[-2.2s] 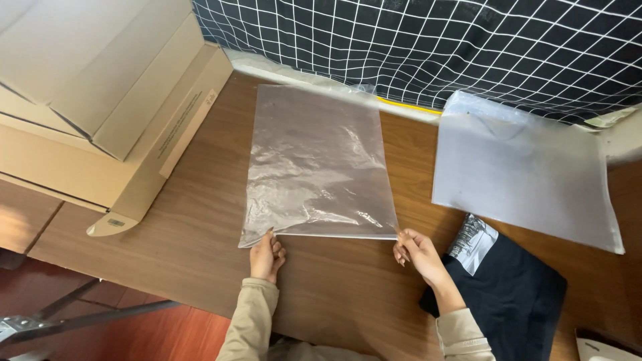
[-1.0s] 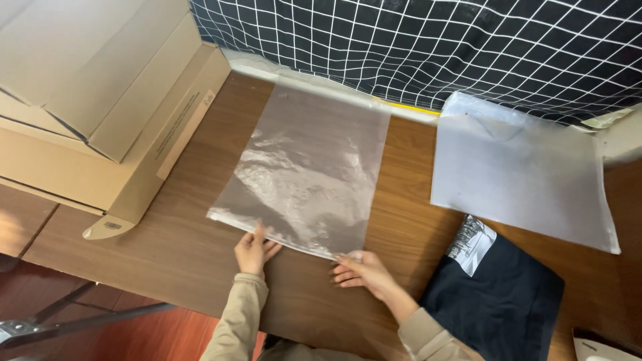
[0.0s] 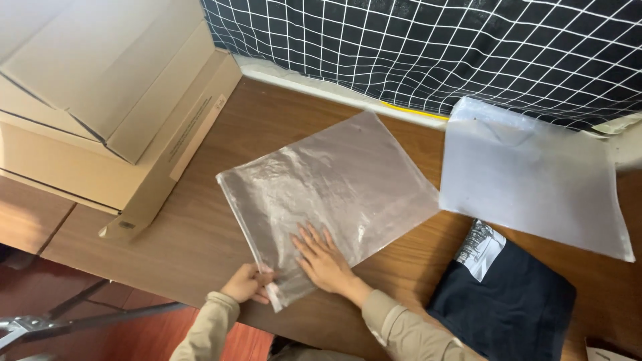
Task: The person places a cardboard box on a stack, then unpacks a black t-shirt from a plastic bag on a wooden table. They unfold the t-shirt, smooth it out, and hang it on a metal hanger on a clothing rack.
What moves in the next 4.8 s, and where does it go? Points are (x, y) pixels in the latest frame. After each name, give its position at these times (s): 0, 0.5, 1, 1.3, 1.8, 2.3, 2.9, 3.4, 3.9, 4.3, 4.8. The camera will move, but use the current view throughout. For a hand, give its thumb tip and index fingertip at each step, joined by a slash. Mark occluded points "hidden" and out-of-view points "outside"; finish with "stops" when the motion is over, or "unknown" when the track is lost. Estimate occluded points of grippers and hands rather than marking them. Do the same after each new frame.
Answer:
clear plastic zip bag: (321, 201) (330, 198) (325, 182) (313, 191) (322, 193) (321, 193) (331, 199) (309, 205) (312, 206) (323, 224) (322, 223)
left hand: (274, 274)/(277, 275) (247, 241)/(248, 239) (238, 213)/(225, 198) (320, 242)/(309, 215) (321, 237)/(309, 211) (359, 277)/(342, 235) (264, 246)/(245, 205) (313, 263)/(303, 233) (319, 269)/(315, 236) (270, 238)/(271, 211) (308, 223)/(309, 199)
right hand: (297, 260)/(291, 236) (390, 219)/(389, 198) (389, 222)/(399, 202) (354, 264)/(374, 233) (328, 275)/(321, 251) (382, 217)/(381, 194) (349, 285)/(350, 256) (308, 263)/(298, 240) (385, 204)/(385, 182) (384, 272)/(400, 247) (309, 229)/(309, 211)

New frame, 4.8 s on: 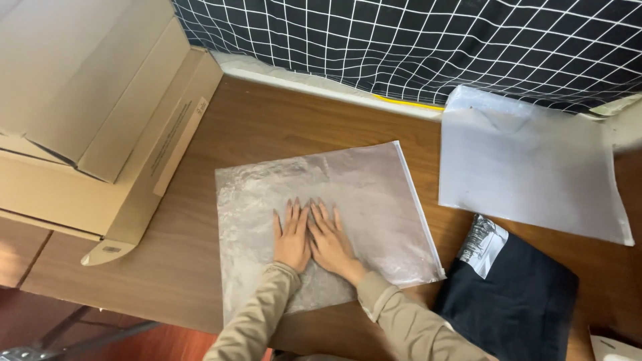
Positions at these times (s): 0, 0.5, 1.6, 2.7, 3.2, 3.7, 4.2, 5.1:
clear plastic zip bag: (321, 229) (321, 229) (322, 226) (523, 170) (532, 165) (523, 162) (527, 158) (527, 158)
left hand: (306, 229)/(305, 205) (261, 234)/(252, 209) (220, 224)/(220, 225) (435, 137)/(430, 140) (450, 141)/(446, 142) (451, 135)/(447, 138) (492, 161)/(490, 142) (502, 168)/(500, 146)
right hand: (308, 237)/(306, 217) (377, 212)/(378, 190) (418, 191)/(418, 193) (628, 174)/(630, 183) (625, 177)/(624, 187) (606, 181)/(617, 175) (544, 157)/(563, 141) (582, 187)/(594, 175)

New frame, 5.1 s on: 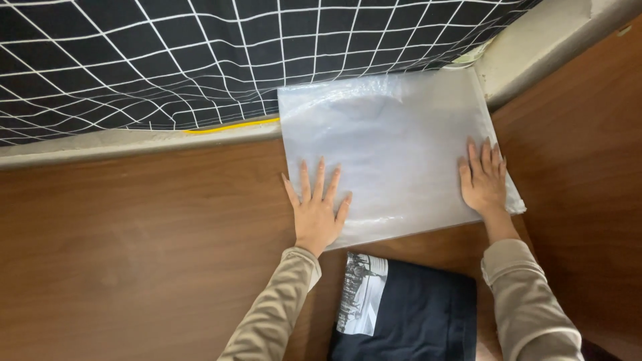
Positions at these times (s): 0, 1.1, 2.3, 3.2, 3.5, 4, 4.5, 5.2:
black printed t-shirt: (406, 313) (406, 313) (406, 313) (406, 313) (406, 313) (392, 344) (385, 358) outside
left hand: (351, 195)/(341, 165) (362, 216)/(353, 176) (317, 139)/(307, 115) (333, 226)/(330, 196) (328, 228)/(323, 198) (296, 267)/(289, 240) (244, 300)/(237, 271) (98, 329)/(86, 299)
right hand: (459, 164)/(470, 143) (452, 163)/(468, 143) (426, 118)/(441, 96) (439, 172)/(459, 152) (441, 168)/(463, 151) (375, 310)/(374, 273) outside/(332, 341) outside/(170, 333)

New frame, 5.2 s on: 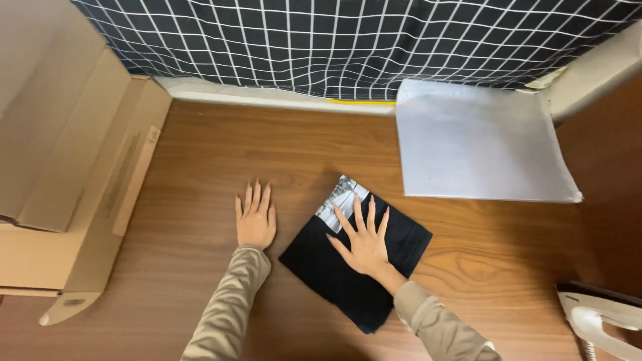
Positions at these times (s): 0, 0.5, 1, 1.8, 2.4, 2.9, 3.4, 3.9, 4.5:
black printed t-shirt: (356, 253) (334, 214) (332, 213) (281, 212) (329, 208) (323, 220) stops
left hand: (273, 205)/(270, 183) (249, 200)/(243, 178) (252, 199)/(245, 179) (223, 200)/(219, 179) (253, 207)/(243, 187) (246, 196)/(231, 173) (318, 199)/(322, 176) (307, 193)/(300, 171) (278, 227)/(270, 202)
right hand: (330, 238)/(334, 207) (312, 194)/(329, 168) (317, 292)/(294, 239) (296, 194)/(293, 188) (441, 211)/(427, 196) (466, 225)/(470, 213) (327, 195)/(324, 172) (365, 189)/(371, 168) (363, 217)/(366, 194)

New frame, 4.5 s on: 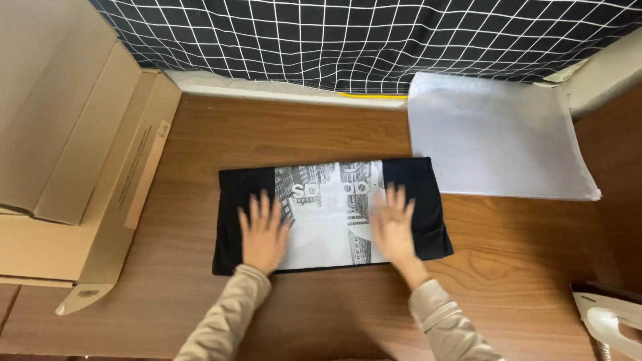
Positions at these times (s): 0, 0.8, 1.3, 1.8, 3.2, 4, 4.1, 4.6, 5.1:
left hand: (287, 223)/(280, 198) (217, 253)/(211, 235) (238, 260)/(226, 273) (236, 255)/(229, 265) (207, 134)/(233, 131) (269, 151)/(266, 136) (298, 178)/(298, 158) (328, 236)/(331, 213) (256, 267)/(248, 241)
right hand: (373, 214)/(377, 191) (446, 229)/(449, 211) (429, 246)/(440, 257) (427, 246)/(443, 241) (487, 137)/(449, 145) (439, 160)/(433, 149) (404, 180)/(408, 163) (357, 227)/(354, 208) (422, 247)/(424, 227)

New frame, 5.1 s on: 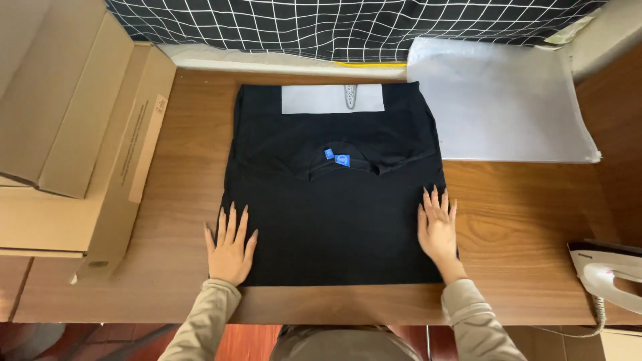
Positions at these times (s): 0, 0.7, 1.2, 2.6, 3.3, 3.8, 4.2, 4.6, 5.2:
black printed t-shirt: (334, 185) (334, 185) (334, 185) (336, 233) (335, 234) (336, 245) (337, 198) stops
left hand: (257, 234)/(249, 210) (303, 250)/(299, 221) (262, 199)/(253, 172) (242, 196)/(223, 192) (250, 181)/(233, 161) (249, 222)/(259, 215) (213, 89)/(225, 86) (286, 168)/(281, 147) (305, 192)/(299, 166)
right hand: (420, 210)/(422, 191) (373, 238)/(371, 215) (404, 194)/(418, 170) (437, 191)/(451, 181) (415, 173)/(416, 156) (423, 204)/(415, 196) (471, 108)/(451, 109) (386, 169)/(389, 148) (365, 194)/(367, 168)

